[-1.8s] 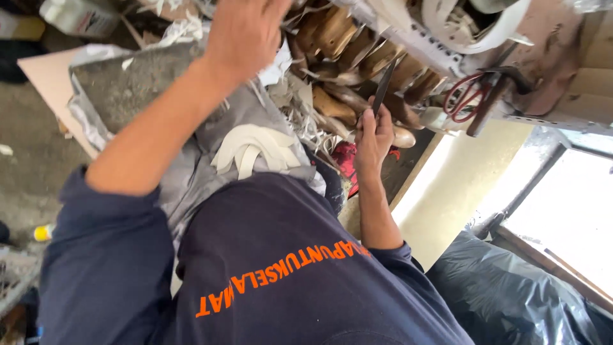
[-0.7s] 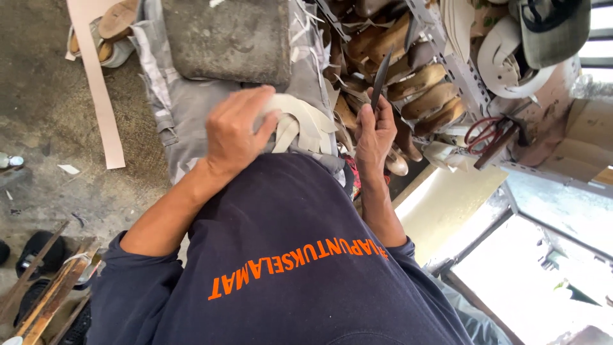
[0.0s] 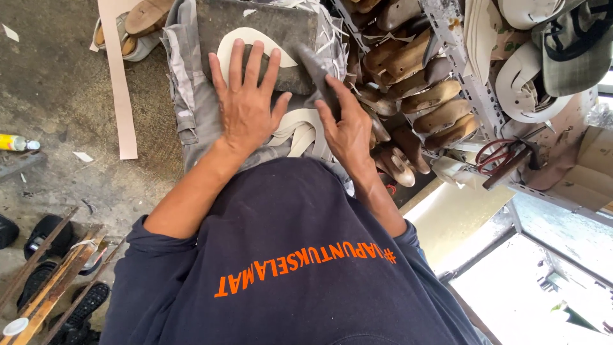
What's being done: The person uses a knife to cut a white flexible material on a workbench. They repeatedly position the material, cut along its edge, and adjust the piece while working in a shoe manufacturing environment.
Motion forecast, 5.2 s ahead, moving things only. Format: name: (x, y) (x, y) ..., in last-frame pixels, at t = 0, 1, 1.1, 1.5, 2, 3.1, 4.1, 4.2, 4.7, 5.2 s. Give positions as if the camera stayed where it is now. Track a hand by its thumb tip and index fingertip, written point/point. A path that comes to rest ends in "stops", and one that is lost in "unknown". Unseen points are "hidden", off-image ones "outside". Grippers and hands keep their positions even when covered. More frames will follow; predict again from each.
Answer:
steel skiving knife: (323, 83) (294, 75) (288, 71) (291, 68) (282, 61) (287, 12) (288, 54) (290, 54) (293, 57) (297, 61)
white U-shaped strip: (247, 34) (245, 34) (244, 35) (245, 34) (245, 35) (256, 32) (259, 35) (260, 34) (279, 55) (278, 53)
left hand: (293, 91)/(278, 53) (276, 79)/(277, 65) (275, 80)/(278, 66) (276, 75)/(277, 63) (275, 76)/(277, 63) (289, 91)/(279, 60) (282, 92)/(277, 55) (281, 92)/(279, 56) (284, 93)/(288, 67) (275, 82)/(287, 67)
right hand: (320, 102)/(331, 77) (301, 98)/(304, 77) (298, 94)/(301, 73) (301, 90)/(303, 69) (294, 84)/(294, 60) (300, 45)/(300, 20) (302, 79)/(303, 54) (301, 80)/(302, 55) (307, 77)/(308, 52) (309, 85)/(308, 61)

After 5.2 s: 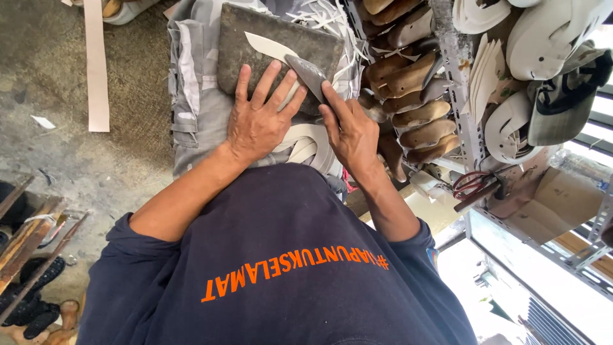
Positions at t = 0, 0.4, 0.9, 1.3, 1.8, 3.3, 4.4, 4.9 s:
steel skiving knife: (314, 81) (299, 65) (265, 47) (341, 64) (414, 85) (337, 81) (301, 65) (320, 88)
white U-shaped strip: (293, 65) (292, 63) (290, 57) (299, 90) (278, 120) (257, 36) (265, 36) (262, 34)
left hand: (289, 100)/(304, 88) (296, 98)/(305, 86) (298, 100)/(302, 92) (289, 124)/(297, 124) (282, 93)/(285, 95) (299, 109)/(297, 77) (299, 106)/(299, 81) (298, 111)/(282, 70)
right hand: (323, 107)/(326, 85) (312, 92)/(314, 66) (286, 71)/(284, 42) (350, 90)/(357, 63) (415, 108)/(413, 91) (346, 106)/(351, 83) (317, 94)/(320, 70) (331, 114)/(333, 91)

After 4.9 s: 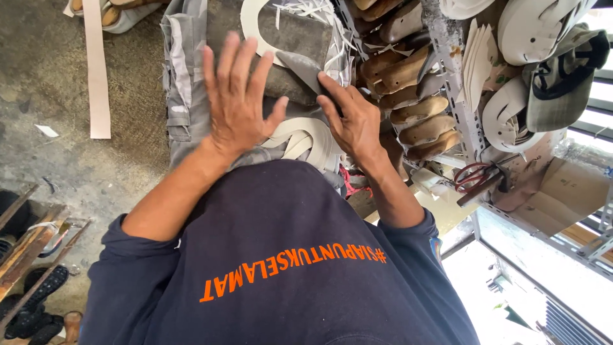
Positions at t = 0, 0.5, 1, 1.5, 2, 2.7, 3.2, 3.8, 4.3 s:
steel skiving knife: (309, 74) (308, 77) (298, 71) (304, 82) (310, 81) (301, 71) (301, 74) (301, 82) (301, 85)
white U-shaped strip: (249, 21) (252, 27) (253, 27) (259, 44) (263, 51) (264, 50) (266, 54) (270, 60) (274, 61)
left hand: (288, 98)/(270, 56) (282, 97)/(269, 58) (280, 95)/(270, 63) (271, 95)/(259, 57) (270, 95)/(269, 60) (270, 94)/(271, 62) (273, 99)/(258, 49) (278, 98)/(256, 56) (277, 102)/(265, 49)
right hand: (322, 100)/(323, 77) (321, 101)/(322, 79) (311, 96)/(313, 73) (318, 106)/(318, 84) (322, 104)/(324, 82) (312, 97)/(314, 75) (315, 96)/(316, 73) (311, 106)/(315, 84) (311, 110)/(314, 89)

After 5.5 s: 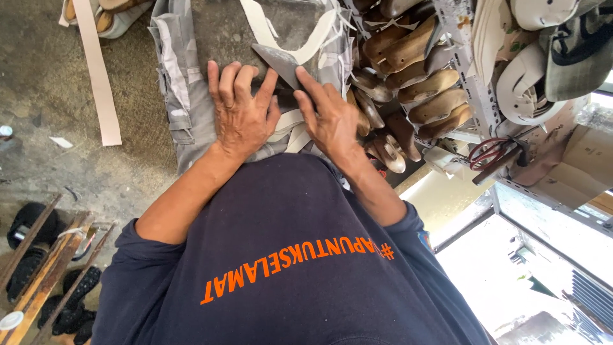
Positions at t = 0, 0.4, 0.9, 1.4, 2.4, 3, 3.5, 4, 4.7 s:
steel skiving knife: (286, 69) (309, 69) (286, 68) (264, 53) outside (420, 82) (427, 93) (405, 96) (352, 77)
white U-shaped strip: (288, 56) (289, 60) (294, 52) (292, 51) (286, 79) hidden hidden hidden hidden
white U-shaped strip: (294, 117) (294, 117) (294, 117) (294, 117) (294, 117) (294, 117) (294, 117) (307, 115) (235, 38)
left hand: (274, 95)/(275, 69) (287, 102)/(278, 65) (284, 102)/(279, 77) (289, 97)/(277, 74) (278, 85)/(285, 76) (448, 6)/outside (383, 61)/(407, 49) (316, 132)/(314, 118) (241, 70)/(219, 45)
right hand: (298, 95)/(301, 71) (316, 94)/(320, 72) (298, 95)/(300, 71) (280, 77)/(280, 50) (368, 23)/outside (416, 103)/(423, 86) (420, 114)/(429, 98) (401, 122)/(407, 101) (352, 106)/(362, 82)

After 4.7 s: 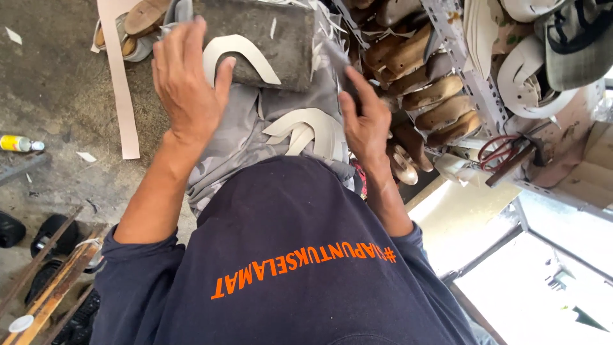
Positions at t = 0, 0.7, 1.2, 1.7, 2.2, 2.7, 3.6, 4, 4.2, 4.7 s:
steel skiving knife: (341, 67) (298, 73) (294, 71) (287, 60) (265, 19) (314, 75) (299, 68) (285, 57) (275, 43) (286, 53)
white U-shaped strip: (235, 42) (245, 32) (248, 36) (248, 36) (227, 27) (250, 39) (252, 40) (253, 40) (250, 39) (255, 39)
left hand: (232, 59)/(211, 36) (289, 86)/(280, 54) (283, 83)/(276, 57) (279, 79)/(277, 59) (281, 82)/(277, 56) (284, 92)/(269, 44) (278, 88)/(269, 44) (279, 85)/(270, 50) (279, 87)/(272, 53) (280, 92)/(275, 53)
right hand: (343, 95)/(351, 71) (307, 99)/(309, 79) (303, 95)/(305, 74) (297, 85)/(298, 62) (285, 53)/(284, 28) (322, 100)/(325, 81) (309, 95)/(313, 73) (298, 83)/(300, 60) (292, 68)/(291, 44) (299, 79)/(300, 56)

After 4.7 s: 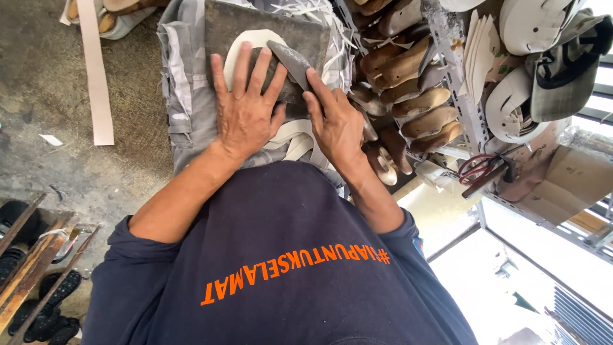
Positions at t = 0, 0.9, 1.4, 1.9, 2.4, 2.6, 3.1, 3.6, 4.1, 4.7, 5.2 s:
steel skiving knife: (297, 67) (278, 44) (285, 19) (300, 76) (282, 58) (280, 56) (259, 11) (287, 73) (275, 52) (267, 17) (368, 55)
white U-shaped strip: (257, 36) (260, 30) (272, 41) (282, 56) (281, 52) (281, 50) (277, 50) (283, 54) (278, 51) (282, 61) (266, 95)
left hand: (284, 103)/(286, 65) (293, 101)/(287, 67) (294, 107)/(290, 76) (286, 102)/(295, 81) (286, 96)/(293, 79) (286, 97)/(293, 79) (287, 99)/(300, 81) (283, 93)/(292, 84) (284, 91)/(294, 78) (283, 98)/(296, 87) (252, 76)/(254, 78)
right hand: (308, 95)/(312, 72) (295, 73)/(296, 47) (301, 51)/(304, 24) (309, 101)/(313, 79) (298, 84)/(300, 57) (296, 81)/(297, 54) (277, 33)/(274, 8) (304, 94)/(303, 68) (294, 79)/(293, 52) (285, 37)/(284, 8) (376, 86)/(383, 61)

